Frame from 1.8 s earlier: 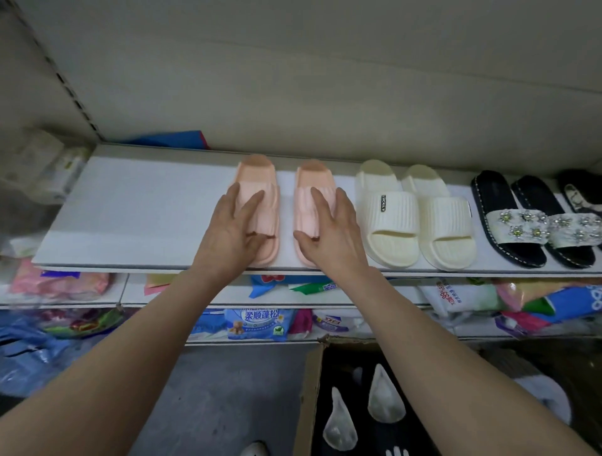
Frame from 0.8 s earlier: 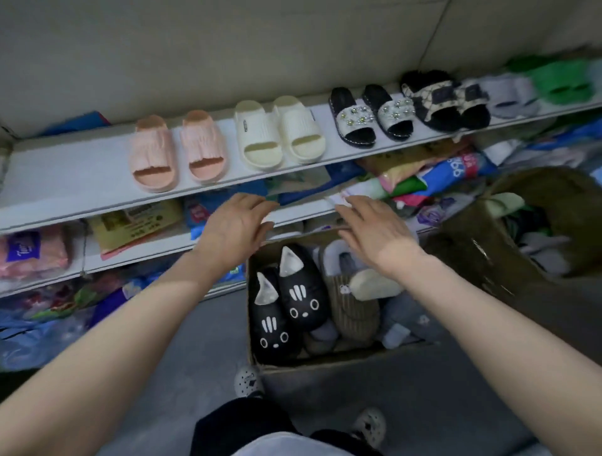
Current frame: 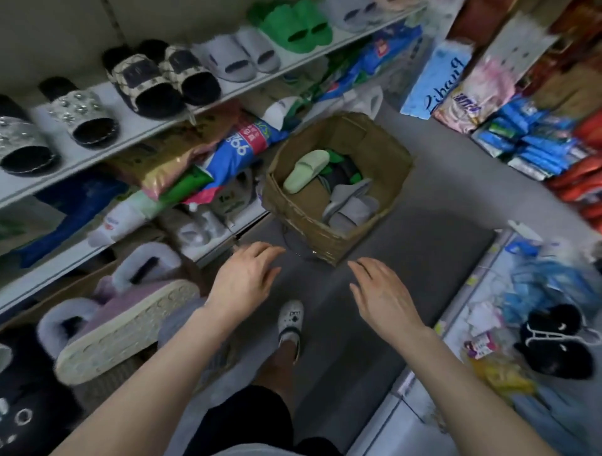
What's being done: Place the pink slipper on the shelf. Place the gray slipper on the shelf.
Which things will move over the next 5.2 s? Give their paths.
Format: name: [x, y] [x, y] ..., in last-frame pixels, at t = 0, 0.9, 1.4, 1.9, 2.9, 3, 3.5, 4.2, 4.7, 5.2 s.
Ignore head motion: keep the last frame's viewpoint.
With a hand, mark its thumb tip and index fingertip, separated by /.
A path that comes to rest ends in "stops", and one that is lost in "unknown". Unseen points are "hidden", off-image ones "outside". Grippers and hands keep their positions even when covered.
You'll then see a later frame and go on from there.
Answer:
gray slide slipper: [346, 196] [349, 183] [340, 175] [326, 172] [346, 163] [348, 162] [340, 154] [177, 339] outside outside
gray slide slipper: [354, 213] [354, 216] [363, 185] [351, 170] [365, 166] [368, 162] [361, 142] [216, 255] [36, 404] outside
left hand: [275, 271]/[280, 251] [338, 200]/[333, 196] [331, 188]/[328, 181] [329, 190]/[324, 190] [352, 149]/[327, 156] [356, 146]/[330, 154] [346, 138]/[323, 137] [193, 343]/[139, 336] outside outside
right hand: [355, 286]/[355, 265] [359, 206]/[361, 202] [363, 177]/[356, 174] [346, 178]/[349, 161] [368, 155]/[370, 153] [373, 152]/[376, 147] [375, 127]/[363, 119] [231, 255]/[210, 225] [6, 440]/[10, 371] outside

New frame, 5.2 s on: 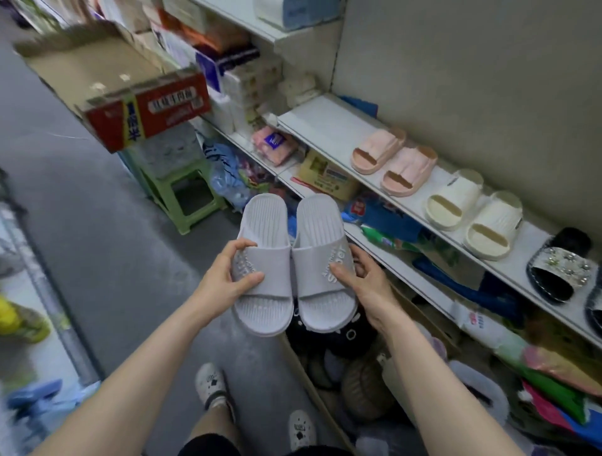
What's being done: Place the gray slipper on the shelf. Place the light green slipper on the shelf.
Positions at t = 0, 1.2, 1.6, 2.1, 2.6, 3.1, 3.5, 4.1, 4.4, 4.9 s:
gray slide slipper: [264, 264] [303, 114] [310, 115] [344, 124] [343, 121] [341, 122] [341, 122] hidden hidden hidden
gray slide slipper: [323, 263] [330, 132] [333, 130] [366, 142] [365, 138] [366, 140] [366, 140] hidden hidden hidden
left hand: [265, 274]/[255, 245] [307, 107]/[305, 99] [306, 127]/[316, 99] [339, 133]/[352, 108] [336, 129]/[350, 109] [323, 145]/[334, 140] [345, 244]/[360, 243] outside outside outside
right hand: [329, 267]/[344, 244] [334, 122]/[351, 119] [319, 127]/[342, 112] [354, 135]/[377, 126] [355, 134]/[378, 122] [337, 179]/[355, 175] [350, 295]/[375, 299] outside outside outside

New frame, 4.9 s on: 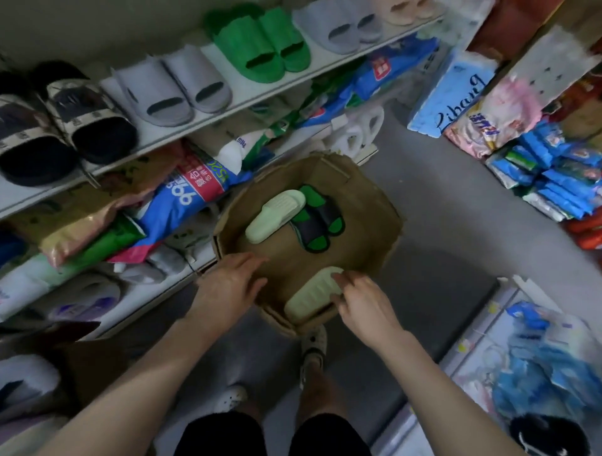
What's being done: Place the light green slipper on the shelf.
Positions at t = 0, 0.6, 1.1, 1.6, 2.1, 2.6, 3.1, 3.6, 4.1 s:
light green slide slipper: [313, 292] [313, 292] [319, 263] [320, 222] [307, 274] [297, 256] [288, 250] [301, 243] [213, 373]
light green slide slipper: [276, 215] [276, 215] [276, 215] [276, 215] [280, 220] [302, 226] [309, 228] [312, 211] [242, 267]
left hand: [261, 283]/[263, 260] [286, 227]/[274, 216] [288, 214]/[285, 217] [311, 222]/[304, 231] [300, 266]/[283, 278] [292, 254]/[277, 262] [285, 250]/[273, 254] [290, 249]/[275, 245] [198, 407]/[169, 398]
right hand: [336, 296]/[338, 278] [328, 256]/[327, 250] [330, 254]/[325, 245] [349, 227]/[339, 222] [296, 214]/[274, 214] [287, 219]/[290, 214] [307, 221]/[307, 213] [326, 199]/[317, 189] [260, 263]/[245, 245]

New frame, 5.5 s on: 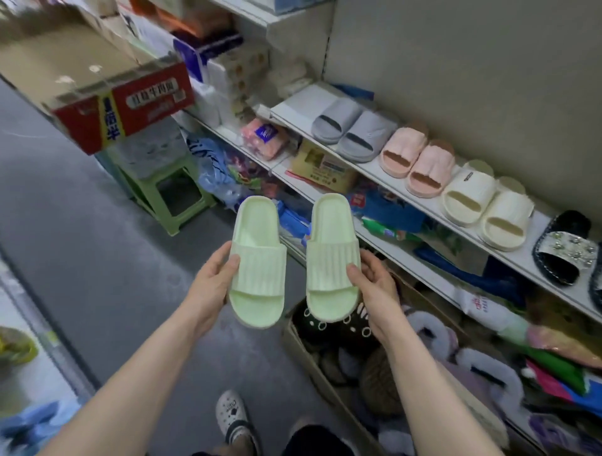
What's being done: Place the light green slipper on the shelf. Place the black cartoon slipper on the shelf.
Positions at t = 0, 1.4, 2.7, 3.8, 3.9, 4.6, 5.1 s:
light green slide slipper: [257, 261] [268, 119] [309, 114] hidden hidden hidden hidden
light green slide slipper: [333, 257] [296, 107] [326, 113] stops
black cartoon cat slipper: [315, 324] [315, 324] [315, 324] [315, 324] [315, 324] [331, 297] [331, 276]
black cartoon cat slipper: [357, 324] [357, 324] [357, 324] [357, 324] [357, 324] [372, 313] [357, 310]
left hand: [236, 255]/[238, 240] [257, 85]/[262, 89] [300, 103]/[308, 84] [333, 273]/[345, 268] [337, 291]/[351, 282] [332, 303]/[339, 293] [340, 283]/[348, 263]
right hand: [347, 269]/[354, 251] [298, 109]/[306, 94] [316, 116]/[325, 97] [374, 341]/[388, 326] [382, 341]/[396, 325] [379, 302]/[396, 301] [342, 308]/[375, 317]

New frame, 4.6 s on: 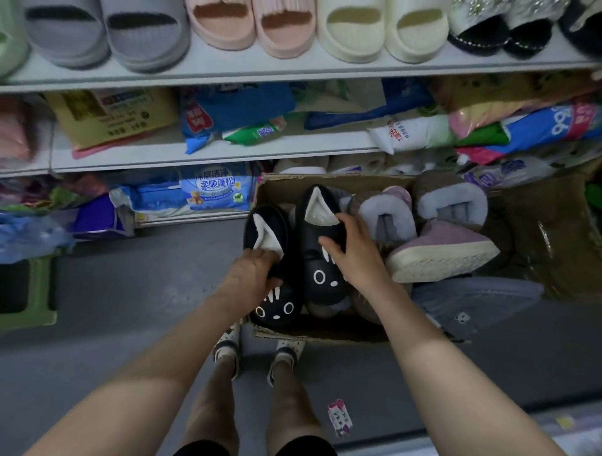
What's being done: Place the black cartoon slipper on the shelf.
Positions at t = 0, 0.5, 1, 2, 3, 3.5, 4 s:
black cartoon cat slipper: [270, 268] [250, 249] [250, 253] hidden hidden hidden hidden
black cartoon cat slipper: [322, 246] [303, 247] [305, 249] hidden hidden hidden hidden
left hand: [278, 280]/[275, 259] [267, 252]/[255, 221] [265, 260]/[231, 232] unknown
right hand: [321, 238]/[336, 216] [291, 270]/[326, 242] [305, 261]/[329, 227] unknown

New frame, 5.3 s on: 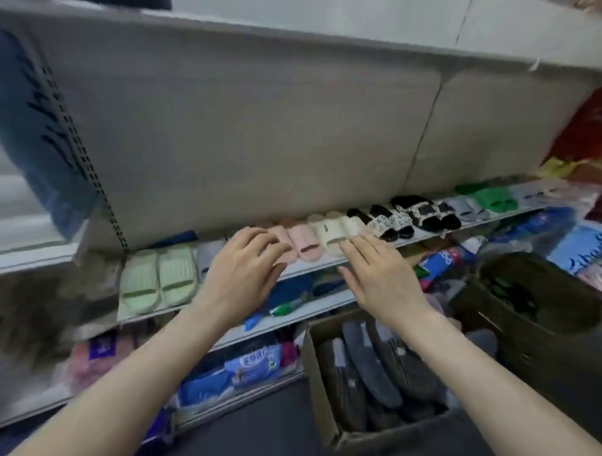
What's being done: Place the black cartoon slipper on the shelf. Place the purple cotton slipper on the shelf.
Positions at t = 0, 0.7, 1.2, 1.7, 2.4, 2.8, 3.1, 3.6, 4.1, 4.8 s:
purple cotton slipper: hidden [442, 334] [429, 331] [393, 330] [388, 336] [371, 338] [375, 340] [389, 353] [367, 350] [374, 330]
purple cotton slipper: hidden [423, 301] [423, 301] [423, 301] [423, 301] [412, 331] [410, 334] [407, 300] [367, 326] [352, 330]
brown fur-lined slipper: [406, 362] [406, 362] [410, 354] [377, 357] [371, 337] stops
left hand: [283, 262]/[283, 248] [407, 350]/[403, 343] [401, 361]/[397, 344] [368, 366]/[364, 358] [400, 350]/[378, 342] [372, 337]/[362, 344] [379, 347]/[360, 334] [385, 329]/[383, 333] [351, 359]/[333, 356] [330, 358]/[312, 343]
right hand: [343, 264]/[347, 245] [465, 361]/[453, 336] [447, 340]/[443, 323] [399, 342]/[402, 332] [393, 328]/[393, 334] [416, 343]/[408, 333] [417, 339]/[413, 340] [406, 306]/[402, 300] [379, 355]/[376, 355] [387, 334]/[382, 321]

